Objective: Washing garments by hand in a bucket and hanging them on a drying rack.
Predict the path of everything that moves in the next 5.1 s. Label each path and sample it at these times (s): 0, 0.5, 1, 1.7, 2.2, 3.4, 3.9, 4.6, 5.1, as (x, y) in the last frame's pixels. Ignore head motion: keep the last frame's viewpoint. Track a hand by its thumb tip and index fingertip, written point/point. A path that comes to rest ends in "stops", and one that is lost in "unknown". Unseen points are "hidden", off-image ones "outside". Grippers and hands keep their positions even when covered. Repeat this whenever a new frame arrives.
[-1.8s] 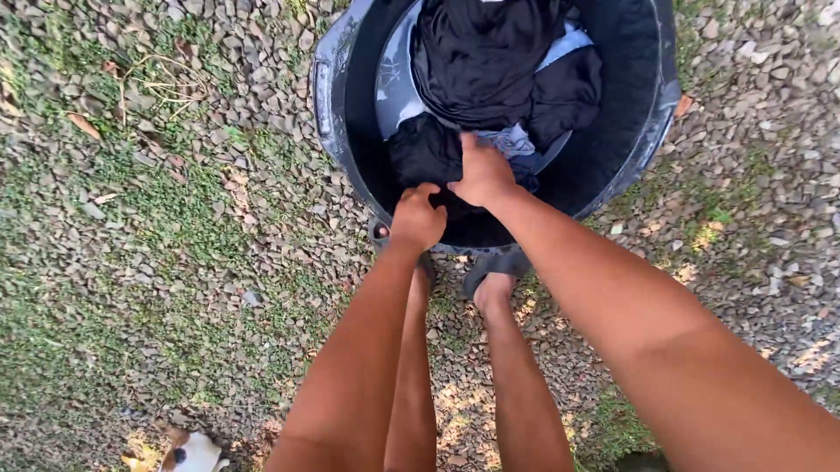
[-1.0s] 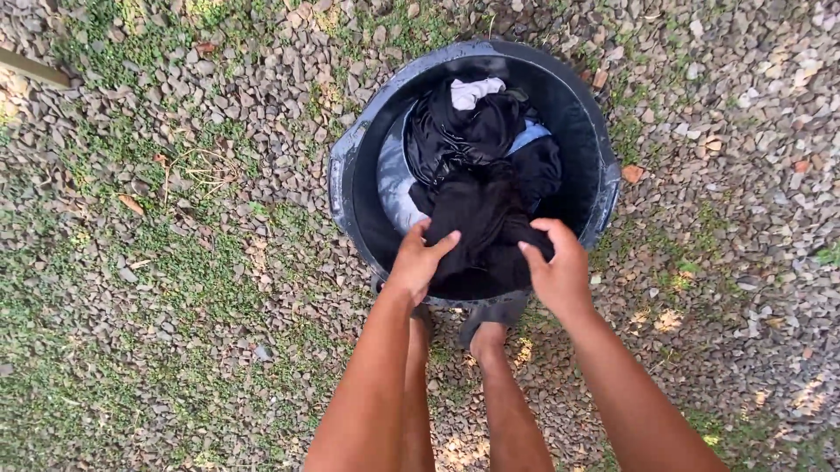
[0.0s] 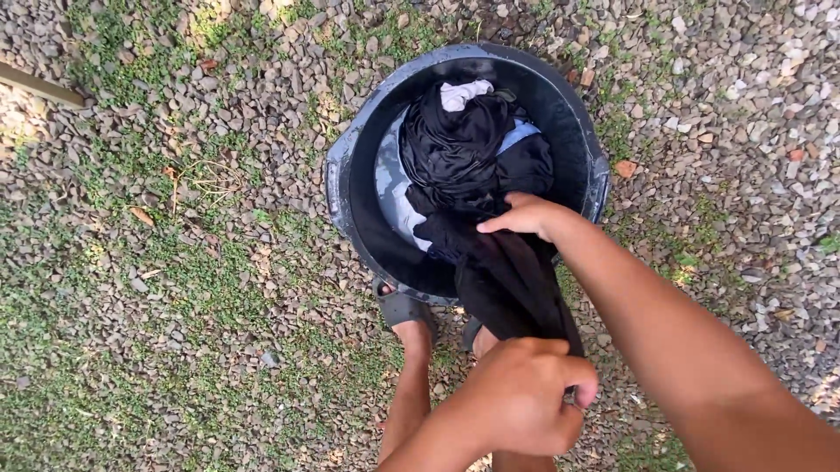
black garment: (509, 282) (463, 243) (474, 270) (473, 221) (459, 80) hidden hidden hidden hidden
left hand: (570, 409)/(574, 404) (418, 268)/(413, 252) (467, 209)/(459, 198) (502, 304)/(485, 300) (472, 161)/(408, 141) unknown
right hand: (482, 219)/(513, 182) (529, 262)/(541, 260) (506, 319)/(522, 308) (529, 240)/(566, 227) (665, 31)/outside unknown

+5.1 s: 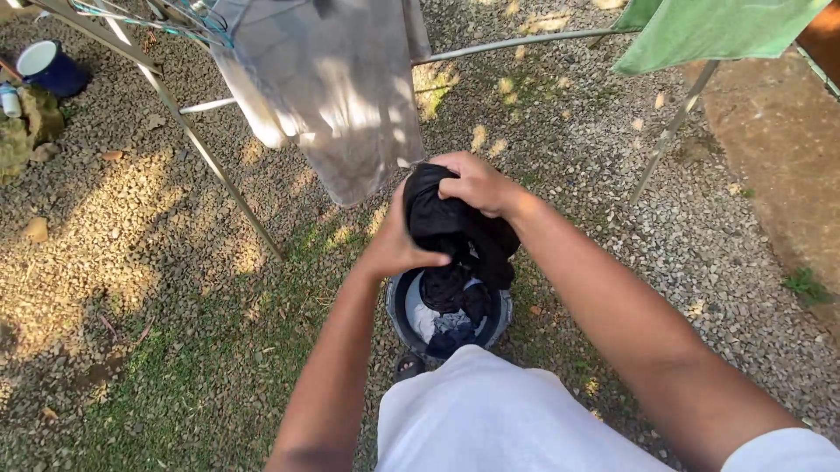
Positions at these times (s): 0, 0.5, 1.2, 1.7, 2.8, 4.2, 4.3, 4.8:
black garment: (453, 226) (480, 193) (474, 213) (480, 237) (474, 208) stops
left hand: (446, 258)/(412, 177) (469, 207)/(467, 145) (423, 136)/(426, 142) (410, 160)/(381, 148) (460, 253)/(478, 247) (465, 249)/(493, 236) stops
right hand: (444, 193)/(423, 186) (489, 143)/(467, 131) (513, 200)/(444, 202) (473, 255)/(465, 258) (499, 192)/(500, 168) (483, 190)/(501, 174) stops

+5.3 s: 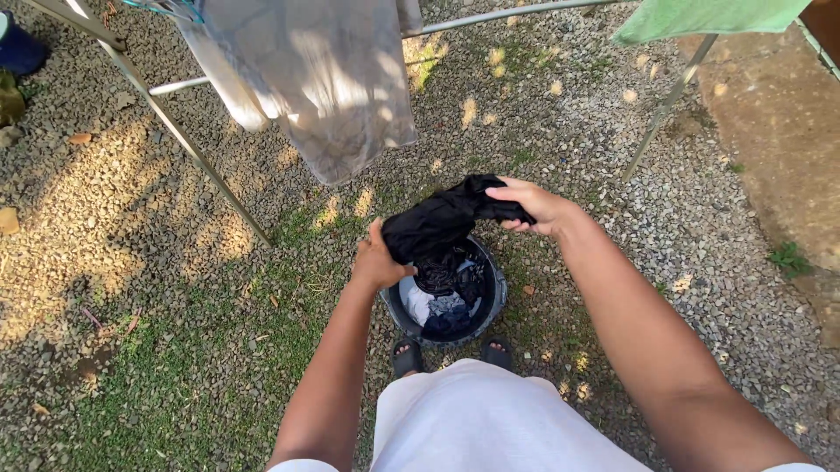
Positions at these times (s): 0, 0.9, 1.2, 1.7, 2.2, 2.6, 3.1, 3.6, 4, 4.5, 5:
black garment: (442, 219) (425, 178) (460, 203) (485, 196) (468, 191) (470, 214) (497, 199) (508, 158) (513, 209) (489, 179) (493, 156)
left hand: (414, 272)/(374, 216) (289, 161)/(291, 159) (320, 195)/(308, 190) (420, 175)/(414, 149) (442, 137)/(457, 117) (476, 185)/(440, 135) (495, 118)/(492, 101) (427, 171)/(395, 151) (517, 70)/(517, 63) (446, 199)/(444, 188) (494, 191)/(495, 178)
right hand: (489, 192)/(478, 185) (543, 157)/(538, 140) (535, 125)/(547, 114) (550, 164)/(555, 123) (523, 134)/(517, 112) (475, 159)/(470, 144) (525, 85)/(476, 105) (526, 176)/(501, 187) (539, 214)/(521, 244) (500, 198)/(501, 152) (499, 143)/(504, 124)

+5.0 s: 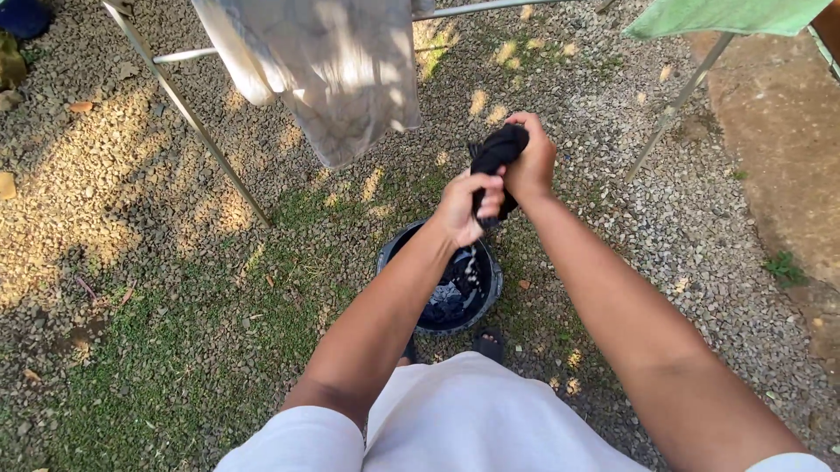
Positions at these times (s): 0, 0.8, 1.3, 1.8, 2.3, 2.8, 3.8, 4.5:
black garment: (496, 155) (492, 194) (484, 227) (483, 234) (491, 192) (497, 248) (517, 208) (514, 243)
left hand: (495, 189)/(497, 176) (488, 235)/(486, 232) (485, 190)/(475, 181) (458, 207)/(441, 176) (453, 166)/(459, 152) (504, 239)/(508, 225) (522, 112)/(526, 97) (518, 213)/(514, 209)
right hand: (502, 142)/(509, 123) (485, 159)/(478, 156) (520, 166)/(451, 191) (500, 217)/(484, 240) (496, 228)/(520, 169) (521, 161)/(536, 135) (498, 202)/(500, 168) (543, 156)/(541, 113)

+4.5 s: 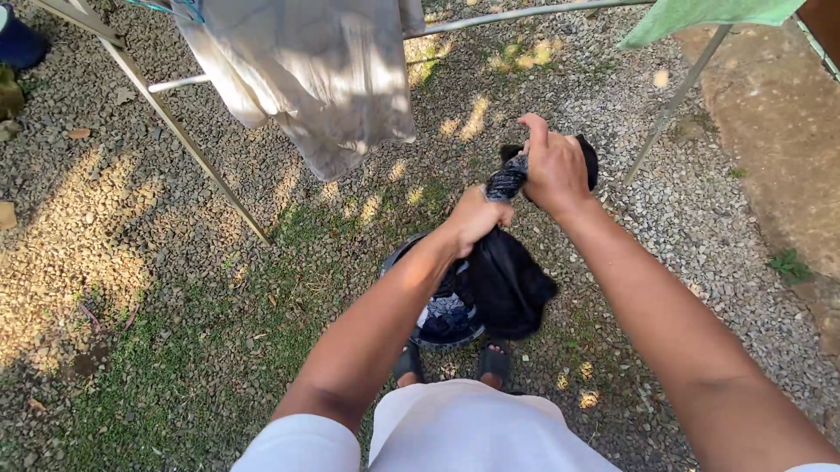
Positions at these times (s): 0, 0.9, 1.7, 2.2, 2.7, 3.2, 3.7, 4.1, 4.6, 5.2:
black garment: (505, 249) (490, 235) (480, 191) (514, 260) (497, 219) (496, 244) (493, 205) (484, 213) (488, 200) (466, 214)
left hand: (508, 220)/(504, 215) (469, 199)/(468, 144) (479, 211)/(465, 209) (511, 207)/(511, 209) (496, 182)/(493, 140) (455, 172)/(453, 153) (502, 242)/(485, 239) (503, 234)/(498, 233) (456, 210)/(483, 202) (442, 110)/(442, 127)
right hand: (530, 162)/(525, 120) (507, 193)/(457, 194) (514, 181)/(509, 134) (492, 149)/(503, 134) (474, 186)/(477, 153) (476, 207)/(482, 178) (502, 191)/(500, 164) (497, 190)/(493, 167) (499, 182)/(495, 163) (523, 177)/(502, 185)

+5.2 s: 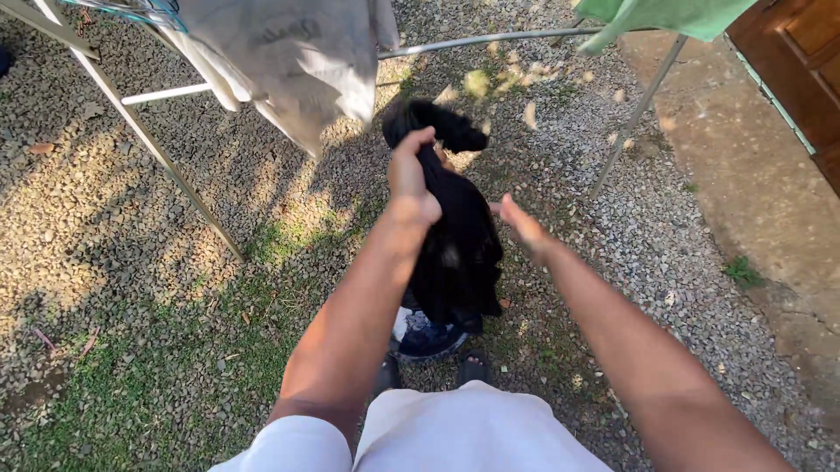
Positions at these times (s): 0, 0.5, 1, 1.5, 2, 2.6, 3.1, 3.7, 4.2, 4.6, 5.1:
black garment: (453, 229) (428, 228) (460, 251) (487, 219) (502, 277) (485, 261) (458, 223) (399, 186) (369, 252) (355, 238) (415, 196)
left hand: (428, 130)/(429, 146) (377, 180)/(390, 179) (441, 204)/(438, 199) (478, 234)/(476, 228) (478, 240)/(482, 226) (479, 239)/(481, 226) (469, 266)/(437, 216) (385, 188)/(361, 182) (270, 196)/(227, 213) (161, 175)/(118, 199) (420, 175)/(386, 148)
right hand: (507, 194)/(487, 202) (484, 265)/(435, 254) (495, 252)/(423, 267) (519, 216)/(515, 167) (487, 202)/(487, 165) (484, 194)/(485, 188) (487, 212)/(471, 187) (476, 165)/(480, 137) (544, 125)/(525, 121) (580, 152)/(653, 87) (433, 169)/(442, 157)

